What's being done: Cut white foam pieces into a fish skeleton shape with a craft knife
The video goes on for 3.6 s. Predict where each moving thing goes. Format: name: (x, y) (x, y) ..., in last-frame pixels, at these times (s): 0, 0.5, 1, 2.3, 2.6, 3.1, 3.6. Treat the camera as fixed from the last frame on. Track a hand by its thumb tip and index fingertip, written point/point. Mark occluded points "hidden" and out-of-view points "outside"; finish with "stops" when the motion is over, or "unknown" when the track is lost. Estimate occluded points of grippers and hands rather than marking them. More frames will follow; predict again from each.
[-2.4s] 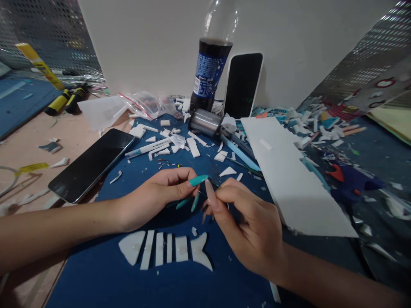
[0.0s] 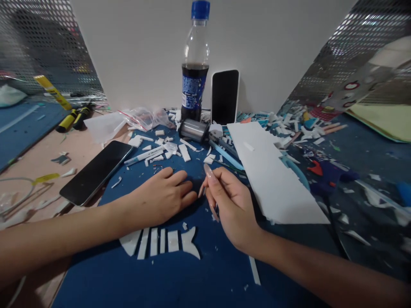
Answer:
left hand: (186, 195)/(187, 196) (187, 177)/(178, 193) stops
right hand: (208, 171)/(210, 190) (203, 187)/(199, 205) (198, 187)/(197, 203) (195, 189)/(199, 210) stops

